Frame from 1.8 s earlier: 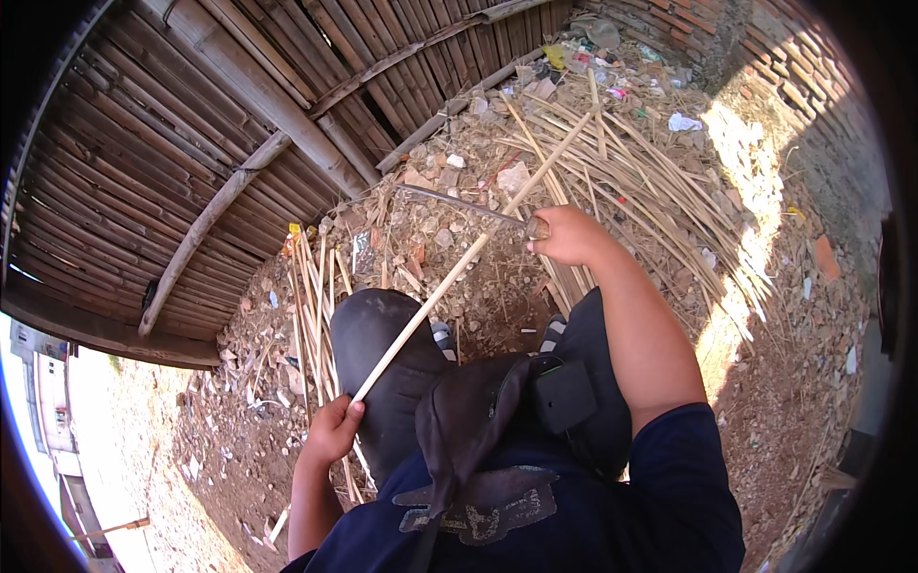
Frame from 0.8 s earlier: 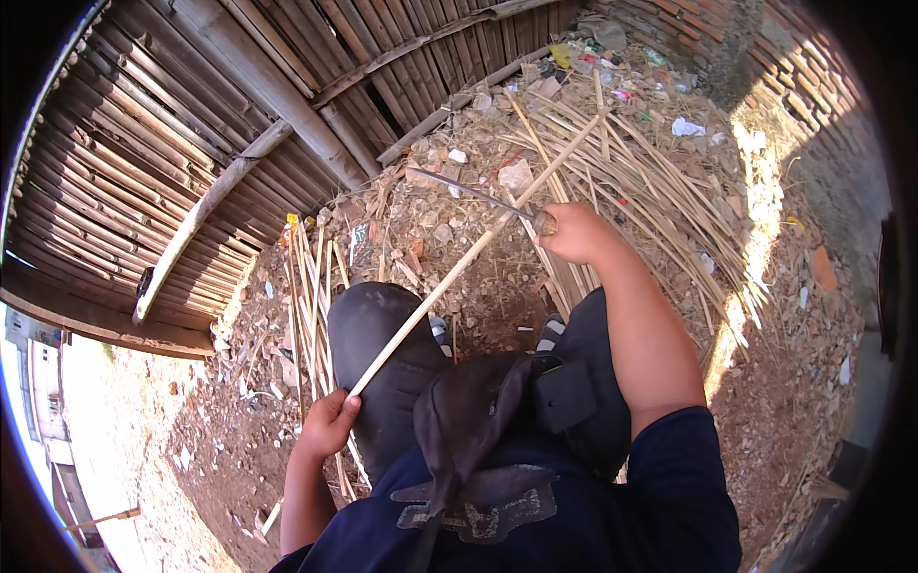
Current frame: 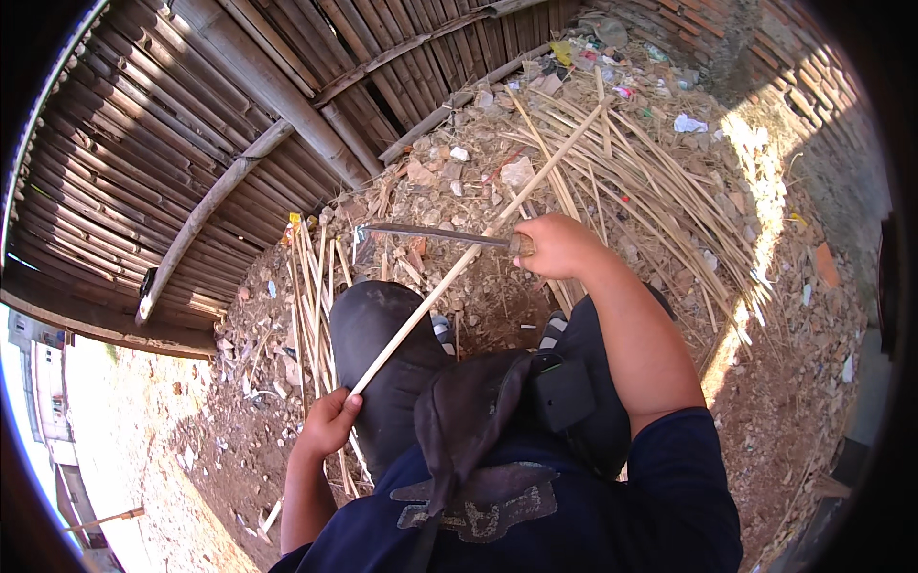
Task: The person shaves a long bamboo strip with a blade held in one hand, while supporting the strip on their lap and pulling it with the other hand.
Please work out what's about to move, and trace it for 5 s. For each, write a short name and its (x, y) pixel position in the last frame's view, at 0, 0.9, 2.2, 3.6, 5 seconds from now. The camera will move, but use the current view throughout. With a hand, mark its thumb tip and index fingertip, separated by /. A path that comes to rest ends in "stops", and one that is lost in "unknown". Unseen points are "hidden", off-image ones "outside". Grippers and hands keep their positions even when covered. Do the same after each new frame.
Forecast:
long knife with wooden handle: (456, 235) (461, 235) (456, 233) (487, 197) (477, 216)
right hand: (522, 266)/(520, 241) (526, 263)/(530, 240) (520, 261)/(523, 238) (540, 241)/(541, 215) (535, 252)/(534, 227)

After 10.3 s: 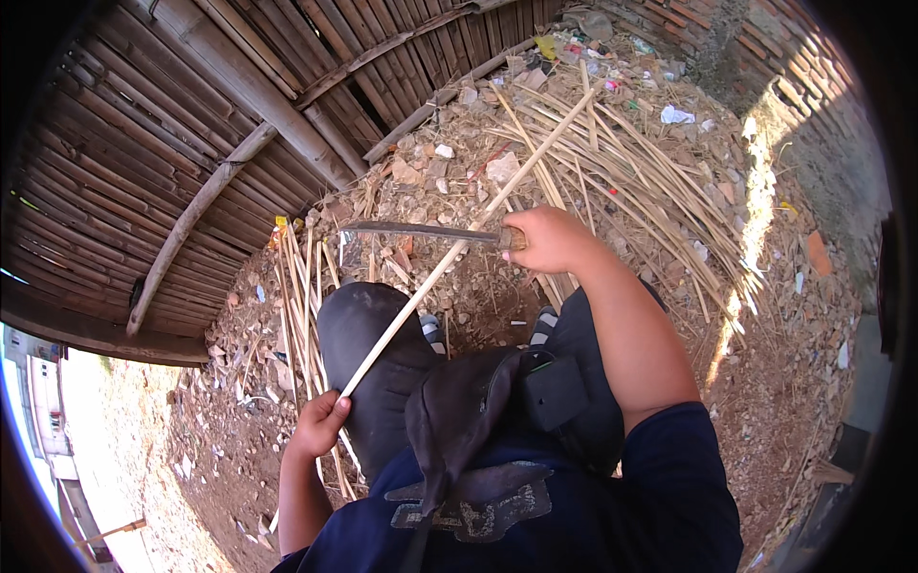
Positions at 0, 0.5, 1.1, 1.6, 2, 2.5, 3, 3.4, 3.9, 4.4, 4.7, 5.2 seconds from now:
long knife with wooden handle: (440, 231) (441, 232) (463, 192) (446, 213) (432, 248) (440, 237) (461, 196) (477, 183) (441, 237) (450, 222) (453, 219) (469, 196)
right hand: (509, 260)/(510, 234) (515, 263)/(516, 241) (522, 234)/(525, 209) (511, 246)/(508, 222) (502, 265)/(499, 243) (510, 258)/(510, 236) (526, 237)/(526, 209) (531, 232)/(533, 209) (511, 258)/(508, 234) (515, 251)/(514, 225) (518, 252)/(514, 225) (531, 236)/(531, 210)

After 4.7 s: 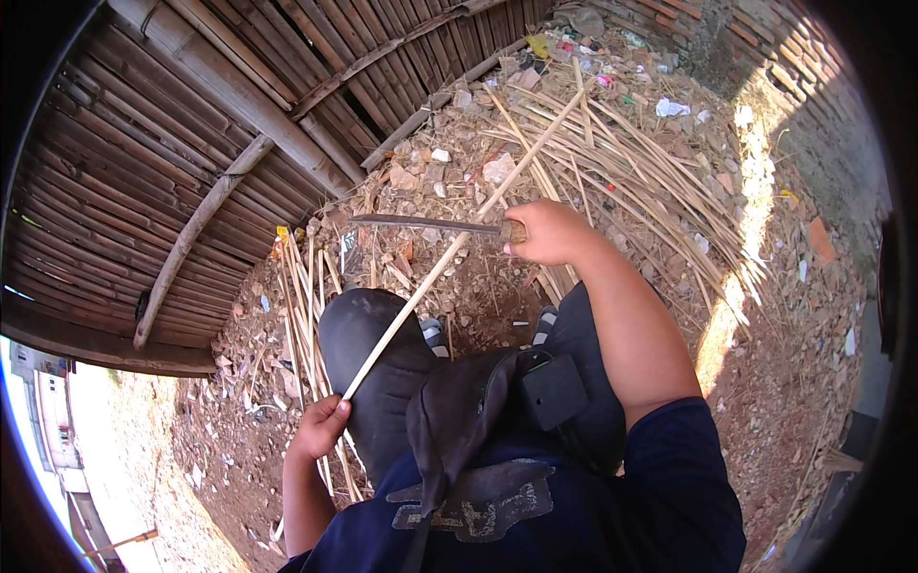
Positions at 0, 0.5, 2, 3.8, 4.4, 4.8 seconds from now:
long knife with wooden handle: (446, 223) (461, 200) (455, 202) (451, 220) (457, 209) (456, 209)
right hand: (512, 253)/(507, 226) (524, 236)/(524, 210) (523, 236)/(521, 212) (518, 248)/(518, 220) (523, 244)/(524, 217) (523, 242)/(521, 219)

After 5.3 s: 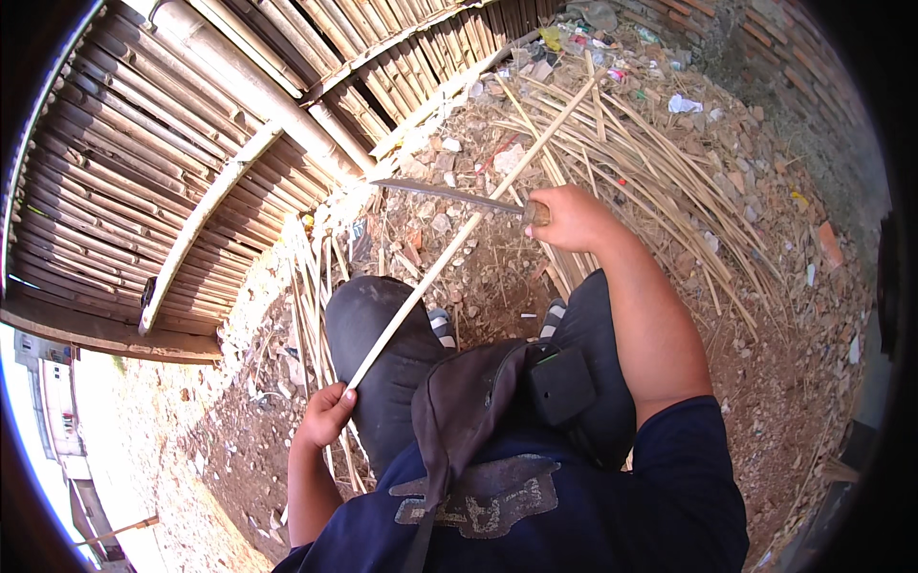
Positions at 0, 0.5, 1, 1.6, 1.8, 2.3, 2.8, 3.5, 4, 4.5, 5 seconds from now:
long knife with wooden handle: (465, 198) (465, 196) (466, 195) (465, 194) (465, 195) (466, 195) (467, 194) (475, 179) (484, 178) stops
right hand: (531, 235)/(534, 204) (533, 232)/(532, 205) (533, 233)/(532, 204) (532, 234)/(532, 205) (532, 232)/(534, 202) (533, 233)/(534, 204) (531, 235)/(536, 201) (536, 223)/(540, 192) (545, 221)/(547, 197) (551, 216)/(555, 194) (539, 221)/(541, 195)

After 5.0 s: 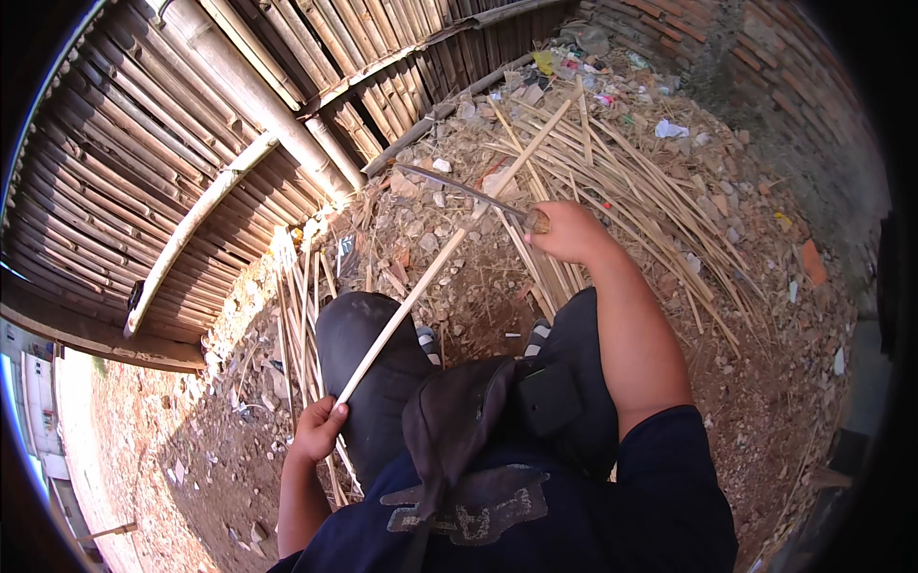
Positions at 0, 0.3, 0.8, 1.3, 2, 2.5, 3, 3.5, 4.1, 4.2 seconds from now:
long knife with wooden handle: (476, 195) (445, 243) (440, 246) (439, 247) (467, 203) (471, 197) (458, 217) (432, 252) (435, 249) (448, 220)
right hand: (526, 242)/(529, 217) (514, 267)/(516, 241) (512, 267)/(512, 247) (508, 267)/(510, 244) (522, 244)/(523, 222) (524, 242)/(528, 217) (514, 255)/(515, 232) (503, 270)/(503, 247) (506, 271)/(506, 246) (514, 260)/(513, 233)

